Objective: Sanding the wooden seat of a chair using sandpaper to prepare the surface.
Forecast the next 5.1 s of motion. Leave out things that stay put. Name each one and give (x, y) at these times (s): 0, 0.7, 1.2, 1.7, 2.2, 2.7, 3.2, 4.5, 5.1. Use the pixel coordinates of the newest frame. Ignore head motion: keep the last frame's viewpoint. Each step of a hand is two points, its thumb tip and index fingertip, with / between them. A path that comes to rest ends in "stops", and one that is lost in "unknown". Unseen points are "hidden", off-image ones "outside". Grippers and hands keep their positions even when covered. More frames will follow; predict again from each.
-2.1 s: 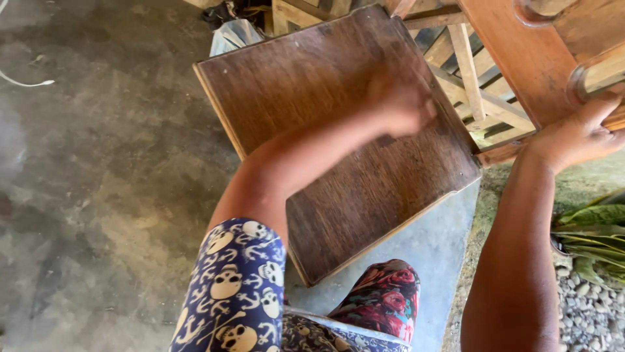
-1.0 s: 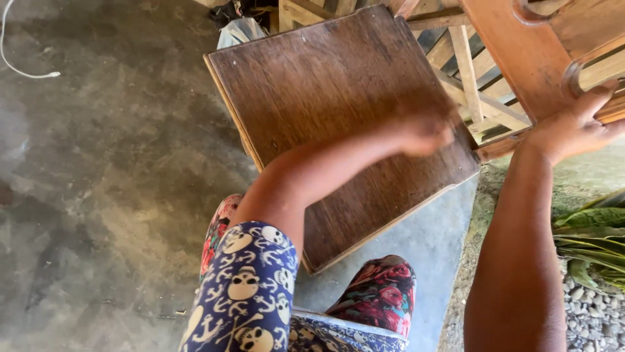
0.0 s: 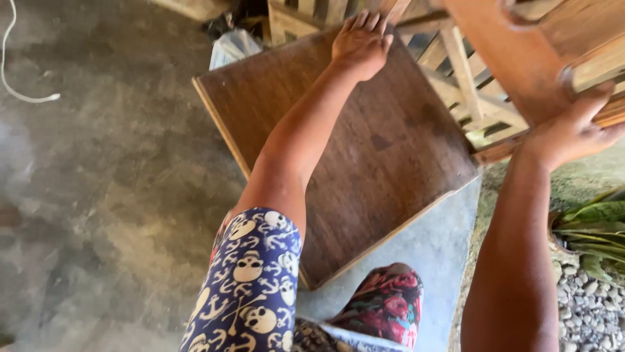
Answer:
left hand: (392, 42)/(379, 18) (414, 52)/(407, 29) (414, 83)/(418, 77) (419, 97)/(412, 65) (399, 40)/(380, 13) (458, 192)/(468, 159) (450, 164)/(443, 152) (430, 153)/(431, 128) (430, 223)/(442, 195)
right hand: (606, 92)/outside (607, 91)/outside (607, 92)/outside (611, 88)/outside (613, 95)/outside (601, 91)/outside (601, 88)/outside (608, 96)/(607, 94) (605, 93)/(614, 91)

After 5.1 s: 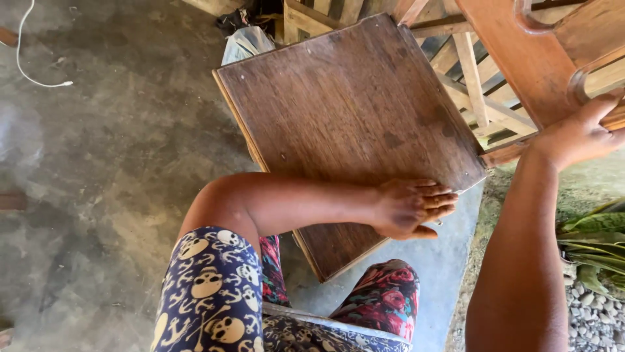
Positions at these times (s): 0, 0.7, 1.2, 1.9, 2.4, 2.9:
left hand: (437, 216)/(449, 190) (390, 48)/(388, 29) (376, 59)/(375, 33) (393, 161)/(408, 127) (373, 162)/(382, 135) (354, 160)/(371, 120)
right hand: (617, 96)/outside (617, 100)/(597, 115) (615, 97)/(596, 110) (606, 103)/(592, 103) (607, 99)/(591, 112) (597, 103)/(585, 103)

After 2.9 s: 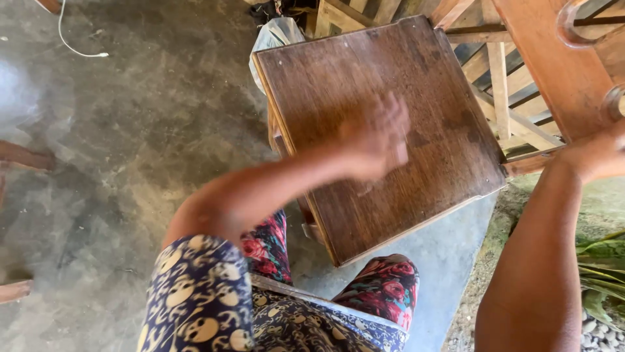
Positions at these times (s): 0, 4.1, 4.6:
wooden chair with dark brown seat: (394, 132) hidden (390, 103)
left hand: (378, 155)/(399, 118) (325, 141)/(327, 117) (355, 185)/(363, 156)

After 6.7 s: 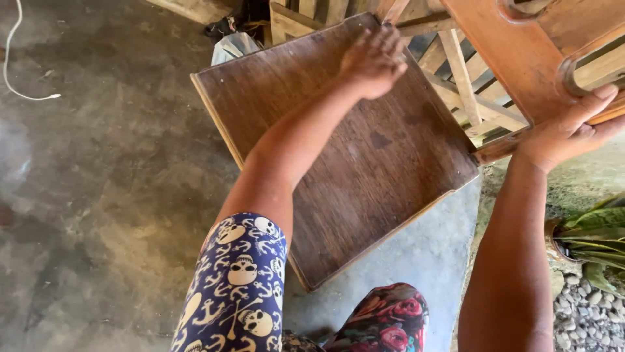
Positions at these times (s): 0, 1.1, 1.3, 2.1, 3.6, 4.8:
wooden chair with dark brown seat: (355, 141) (407, 161) (422, 166) (421, 164) (413, 167) (416, 154)
small folded piece of sandpaper: hidden (316, 102) (310, 194) (356, 70) (344, 136) (334, 147)
left hand: (402, 64)/(398, 47) (324, 121)/(303, 89) (314, 208)/(297, 165) (356, 84)/(353, 62) (340, 141)/(338, 101) (334, 163)/(325, 129)
right hand: (610, 94)/outside (565, 25)/(562, 35) (549, 48)/(586, 67) (429, 148)/(459, 129) (425, 142)/(453, 127) (430, 134)/(458, 120)

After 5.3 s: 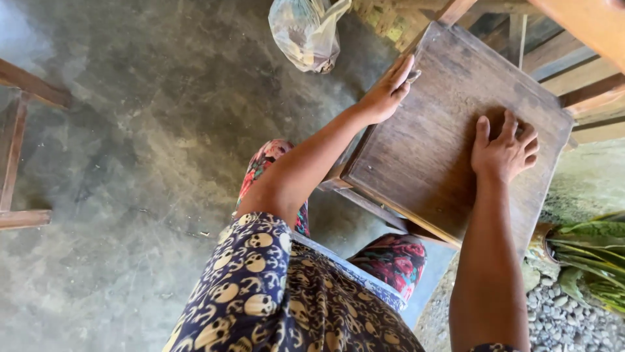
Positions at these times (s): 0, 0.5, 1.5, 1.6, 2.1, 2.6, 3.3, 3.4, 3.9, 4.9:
wooden chair with dark brown seat: (461, 135) (462, 133) (467, 128) (467, 122) (460, 127) (464, 119) (459, 120) (459, 131) (488, 184) (488, 184)
small folded piece of sandpaper: (413, 76) (405, 89) (387, 116) (374, 133) (351, 125) (373, 153) (403, 168) (444, 194) (416, 189) hidden
left hand: (408, 87)/(410, 56) (397, 98)/(403, 63) (381, 124)/(386, 93) (370, 140)/(372, 108) (352, 135)/(348, 113) (371, 164)/(380, 142) (390, 174)/(410, 154) (427, 197)/(443, 176) (378, 121)/(377, 95) (316, 101)/(323, 81)
right hand: (480, 118)/(507, 112) (513, 144)/(541, 138) (520, 194)/(538, 202) (525, 187)/(538, 196) (512, 181)/(537, 188) (514, 177)/(540, 185) (524, 179)/(541, 183) (525, 194)/(542, 182) (414, 189)/(433, 167) (347, 164)/(354, 131)

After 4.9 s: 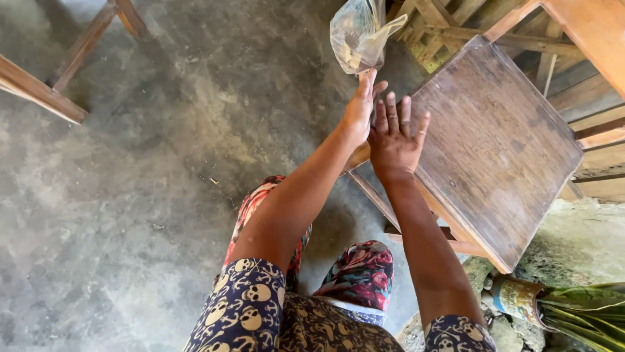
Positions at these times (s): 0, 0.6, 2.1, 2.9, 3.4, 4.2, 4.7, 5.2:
wooden chair with dark brown seat: (486, 152) (486, 152) (486, 152) (468, 156) (470, 150) (499, 153) (510, 156) (503, 162)
small folded piece of sandpaper: hidden hidden (400, 160) hidden hidden hidden (490, 269) hidden
left hand: (361, 74)/(370, 63) (346, 63)/(365, 59) (348, 74)/(375, 83) (374, 83)/(386, 93) (389, 94)/(391, 105) (386, 99)/(397, 98) (391, 104)/(404, 104) (402, 120)/(406, 119)
right hand: (373, 136)/(386, 106) (378, 135)/(386, 107) (396, 158)/(420, 131) (366, 138)/(388, 111) (392, 166)/(413, 141) (411, 189)/(428, 164) (486, 267)/(514, 255) (517, 256)/(544, 257)

